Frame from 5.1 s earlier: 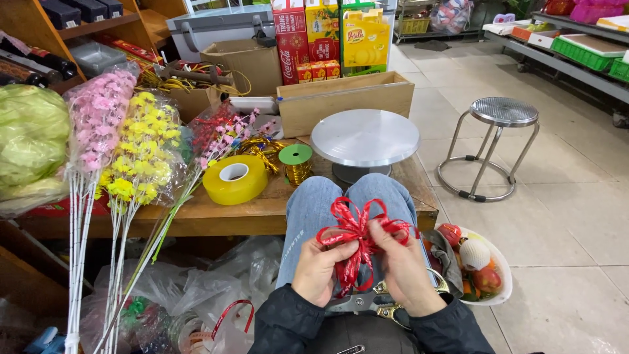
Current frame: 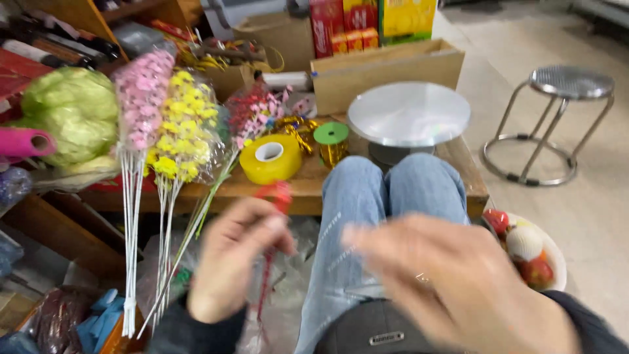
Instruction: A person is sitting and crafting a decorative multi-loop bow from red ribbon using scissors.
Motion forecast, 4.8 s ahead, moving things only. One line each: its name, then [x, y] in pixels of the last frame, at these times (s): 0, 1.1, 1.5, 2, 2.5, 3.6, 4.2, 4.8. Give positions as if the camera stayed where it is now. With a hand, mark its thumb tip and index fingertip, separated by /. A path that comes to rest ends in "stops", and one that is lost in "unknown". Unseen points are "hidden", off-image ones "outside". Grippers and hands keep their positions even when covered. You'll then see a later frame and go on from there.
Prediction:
long red printed ribbon: [276, 211] [431, 222] [421, 205] [430, 213] [426, 214] [427, 225] [445, 231] [495, 219]
left hand: [281, 223]/[277, 219] [422, 233]/[427, 229] [413, 230]/[411, 240] [412, 232]/[416, 235] [412, 227]/[413, 232] [414, 240]/[413, 244] [419, 239]/[416, 244] [367, 244]/[369, 238]
right hand: [376, 267]/[345, 233] [418, 199]/[412, 191] [417, 225]/[415, 232] [421, 226]/[423, 237] [422, 227]/[421, 231] [420, 241]/[417, 238] [424, 238]/[424, 237] [521, 205]/[525, 206]

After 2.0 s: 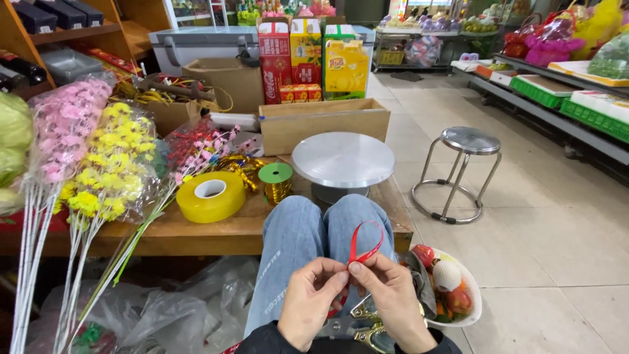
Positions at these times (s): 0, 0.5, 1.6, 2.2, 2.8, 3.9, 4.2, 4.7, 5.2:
long red printed ribbon: [360, 254] [356, 255] [358, 265] [372, 270] [409, 257] [349, 292] [345, 293] [377, 260] [380, 267]
left hand: [345, 273]/[349, 275] [345, 267]/[346, 272] [347, 280]/[346, 284] [351, 279]/[349, 284] [304, 286]/[306, 280] [334, 294]/[338, 266] [335, 301]/[341, 267] [306, 272]/[302, 277] [352, 305]/[365, 271]
right hand: [352, 266]/[354, 277] [354, 267]/[353, 271] [352, 280]/[350, 277] [356, 277]/[356, 277] [427, 245]/[429, 246] [349, 285]/[349, 285] [344, 289]/[344, 290] [389, 253]/[388, 249] [403, 255]/[405, 249]

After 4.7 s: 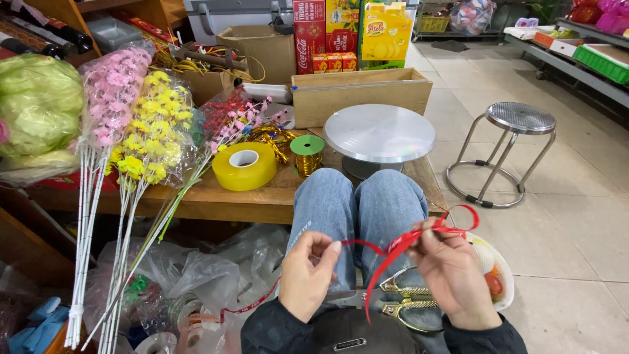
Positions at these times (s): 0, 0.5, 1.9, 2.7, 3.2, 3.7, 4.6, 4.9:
long red printed ribbon: [413, 239] [417, 245] [411, 254] [466, 236] [429, 246] [448, 239] [412, 264] [386, 268]
left hand: [337, 245]/[333, 250] [385, 281]/[399, 249] [266, 239]/[275, 248] unknown
right hand: [425, 232]/[425, 228] [442, 236]/[444, 229] [424, 251]/[425, 249] [451, 247]/[451, 240] [437, 238]/[436, 232] [454, 237]/[459, 231] [419, 250]/[417, 249] [389, 259]/[388, 258]

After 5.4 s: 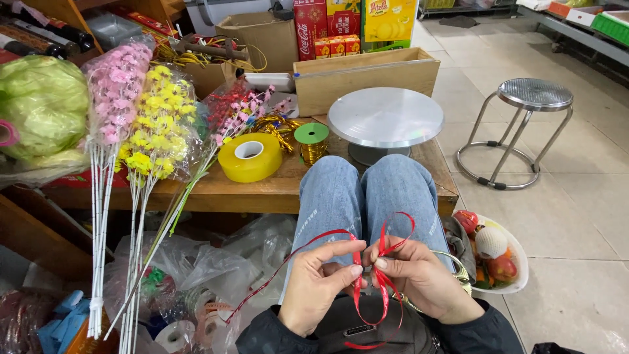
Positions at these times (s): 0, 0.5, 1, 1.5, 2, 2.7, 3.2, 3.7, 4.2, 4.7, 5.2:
long red printed ribbon: [377, 269] [375, 266] [378, 264] [414, 257] [448, 215] [452, 221] [445, 242] [388, 254] [375, 257] [375, 256] [385, 236]
left hand: [363, 270]/[365, 246] [370, 275]/[371, 246] [370, 278]/[374, 246] [348, 243]/[353, 232] [371, 283]/[372, 262] [369, 253]/[374, 248] [372, 256]/[374, 257] [355, 264]/[364, 242] [361, 267]/[365, 239] [358, 266]/[369, 240] [351, 254]/[358, 238]
right hand: [375, 261]/[373, 259] [372, 263]/[367, 256] [370, 264]/[364, 256] [448, 253]/[416, 245] [498, 200]/[464, 187] [511, 203]/[467, 195] [441, 247]/[436, 244] [379, 253]/[379, 247] [367, 255]/[364, 250] [367, 256]/[363, 244] [386, 230]/[389, 222]

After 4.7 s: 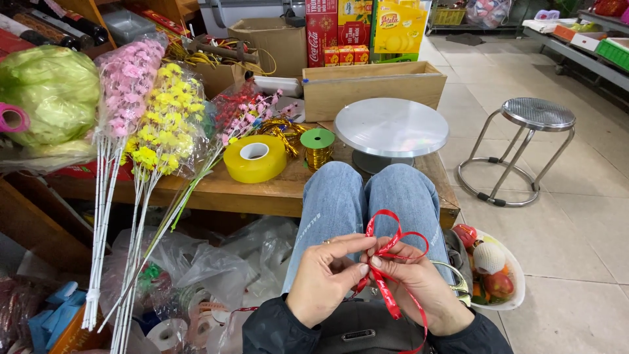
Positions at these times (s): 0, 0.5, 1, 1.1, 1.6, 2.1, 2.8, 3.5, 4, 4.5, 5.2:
long red printed ribbon: [380, 260] [391, 240] [429, 236] [438, 247] [433, 260] [416, 265] [391, 269] [391, 271] [432, 288] [456, 250] [383, 259]
left hand: [364, 269]/[376, 243] [359, 256]/[366, 240] [318, 252]/[330, 249] [312, 236]/[319, 233] [348, 240]/[346, 234] [362, 254]/[362, 241] [375, 279]/[376, 247] [378, 283]/[381, 249] [367, 255]/[372, 244] [361, 273]/[374, 273] [361, 266]/[364, 239]
right hand: [373, 259]/[368, 247] [392, 235]/[395, 227] [428, 229]/[434, 224] [436, 242]/[446, 241] [425, 258]/[429, 256] [407, 258]/[414, 256] [381, 263]/[379, 254] [380, 267]/[379, 258] [422, 286]/[420, 276] [482, 243]/[460, 230] [371, 259]/[373, 250]

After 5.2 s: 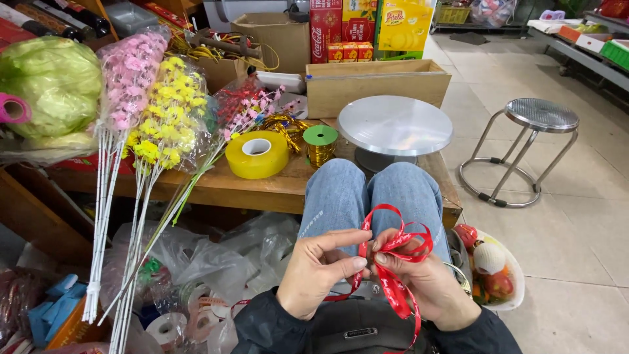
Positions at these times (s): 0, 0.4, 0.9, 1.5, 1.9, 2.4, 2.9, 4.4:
long red printed ribbon: [388, 258] [387, 261] [383, 258] [431, 234] [441, 260] [423, 262] [397, 266] [488, 229]
left hand: [366, 265]/[369, 238] [371, 267]/[374, 238] [368, 267]/[375, 239] [339, 259]/[362, 261] [307, 218]/[314, 218] [362, 237]/[349, 229] [375, 270]/[383, 237] [378, 251]/[394, 246]
right hand: [376, 257]/[378, 248] [374, 257]/[376, 250] [375, 258]/[374, 239] [421, 225]/[428, 217] [440, 257]/[447, 252] [405, 258]/[412, 255] [384, 262]/[383, 257] [503, 224]/[489, 211]

